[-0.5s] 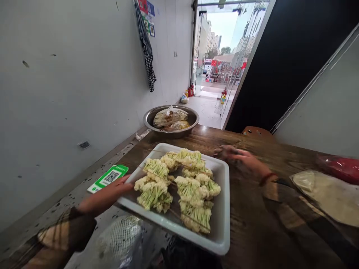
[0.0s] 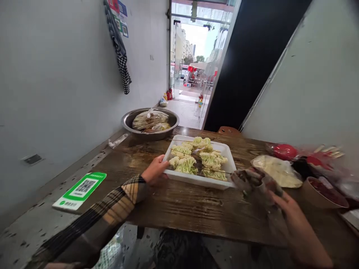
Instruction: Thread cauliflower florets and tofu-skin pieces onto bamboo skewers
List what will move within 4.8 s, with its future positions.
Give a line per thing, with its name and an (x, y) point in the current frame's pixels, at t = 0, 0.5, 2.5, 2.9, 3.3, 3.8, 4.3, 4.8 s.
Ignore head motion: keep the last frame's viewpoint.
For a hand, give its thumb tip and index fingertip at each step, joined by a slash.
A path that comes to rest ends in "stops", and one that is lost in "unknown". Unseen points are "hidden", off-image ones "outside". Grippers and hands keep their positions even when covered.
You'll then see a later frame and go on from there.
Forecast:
gray-brown cleaning rag: (259, 191) (236, 190) (140, 158) (132, 163) stops
white plastic tray of cauliflower skewers: (199, 161) (223, 141) stops
cauliflower skewer: hidden hidden hidden (216, 141) (218, 139) (230, 129) (222, 134) (229, 137)
left hand: (172, 165)/(174, 159) (209, 139)/(206, 139) (142, 162)/(145, 155) (205, 162)/(204, 161) (199, 157)/(198, 159) (197, 156)/(197, 158) stops
right hand: (269, 194)/(261, 185) (235, 191)/(233, 183) (209, 182)/(204, 179) (228, 144)/(226, 143) (231, 140)/(229, 141) (240, 139)/(236, 141) (234, 138)/(232, 139) (228, 144)/(226, 145)

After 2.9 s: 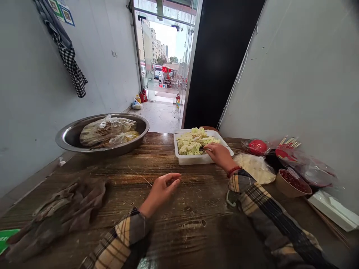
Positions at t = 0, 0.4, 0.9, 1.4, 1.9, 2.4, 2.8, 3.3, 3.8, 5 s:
cauliflower skewer: (194, 149) (195, 146) (205, 135) (199, 141) (206, 142) hidden hidden hidden hidden hidden
cauliflower skewer: hidden hidden hidden hidden hidden (186, 138) (200, 140) (212, 122) (205, 124) (206, 142)
left hand: (180, 181)/(181, 178) (172, 176)/(173, 176) (169, 175)/(171, 176) (167, 176)/(169, 176) (168, 176)/(170, 177) stops
right hand: (206, 151)/(203, 150) (208, 146)/(207, 147) (217, 147)/(214, 148) (211, 144)/(209, 145) (207, 150)/(205, 152) (186, 134)/(184, 134) (195, 128)/(194, 130) (232, 112)/(231, 114) (209, 117)/(206, 119) (213, 147)/(210, 147)

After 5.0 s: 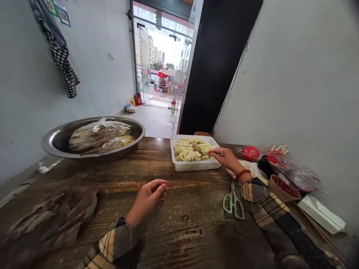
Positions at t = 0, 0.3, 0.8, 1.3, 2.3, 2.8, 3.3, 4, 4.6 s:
green-handled scissors: (233, 200) (233, 200) (233, 200) (233, 200) (233, 200) (233, 200) (247, 210) (284, 213) (284, 213)
left hand: (167, 184)/(168, 185) (166, 184)/(167, 185) (167, 184)/(167, 183) (164, 183)/(162, 182) (171, 194)/(167, 191) (175, 212)/(169, 201) (174, 212)/(168, 202) (171, 218)/(167, 206) (164, 219)/(165, 211)
right hand: (210, 153)/(206, 153) (191, 158)/(187, 158) (224, 163)/(218, 162) (199, 164)/(200, 158) unknown

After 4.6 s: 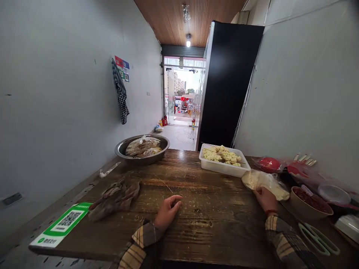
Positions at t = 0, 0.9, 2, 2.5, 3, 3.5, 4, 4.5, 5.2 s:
clear plastic bag of tofu-skin pieces: (265, 184) (201, 190) (200, 191) (197, 190) (199, 191) (201, 189) (203, 188) (198, 191) (198, 190)
left hand: (182, 202)/(183, 200) (176, 195)/(172, 187) (189, 187)/(193, 182) (193, 179)/(194, 178) (197, 185)/(197, 185) (193, 185)/(194, 185) (195, 182)/(191, 187) (185, 172)/(191, 173) (186, 177)/(188, 175)
right hand: (254, 190)/(256, 193) (184, 208)/(185, 209) (205, 183)/(202, 176) (204, 181)/(203, 172) (201, 184)/(199, 175) (199, 187)/(198, 188) (196, 187)/(204, 191) (212, 176)/(207, 178) (216, 174)/(217, 175)

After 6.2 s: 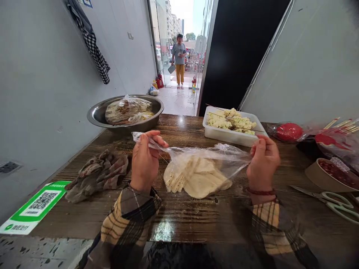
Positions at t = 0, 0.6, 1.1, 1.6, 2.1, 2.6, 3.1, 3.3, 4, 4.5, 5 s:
clear plastic bag of tofu-skin pieces: (199, 172) (197, 179) (214, 227) (204, 191) (205, 188) (197, 171) (198, 175) (201, 172) (213, 160) (212, 158) (207, 157)
left hand: (145, 134)/(160, 134) (150, 147)/(160, 145) outside (172, 210)/(175, 192) (174, 175)/(175, 172) (175, 156)/(179, 154) (174, 197)/(172, 167) (179, 188)/(179, 162) (190, 173)/(191, 157) (186, 173)/(182, 161) (194, 160)/(196, 149)
right hand: (263, 142)/(259, 139) (208, 196)/(204, 198) unknown

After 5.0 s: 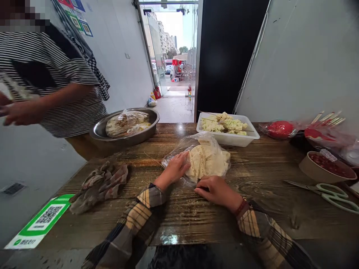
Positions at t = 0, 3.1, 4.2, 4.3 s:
bunch of bamboo skewers: hidden outside (263, 155) (261, 157)
flat tofu-skin piece: (194, 164) (188, 167) (189, 172) (189, 172)
left hand: (189, 164)/(191, 153) (186, 165)/(184, 161) (185, 170)/(185, 169) (185, 170)/(185, 169)
right hand: (196, 190)/(197, 192) outside (260, 174)/(254, 175) (266, 181)/(261, 181)

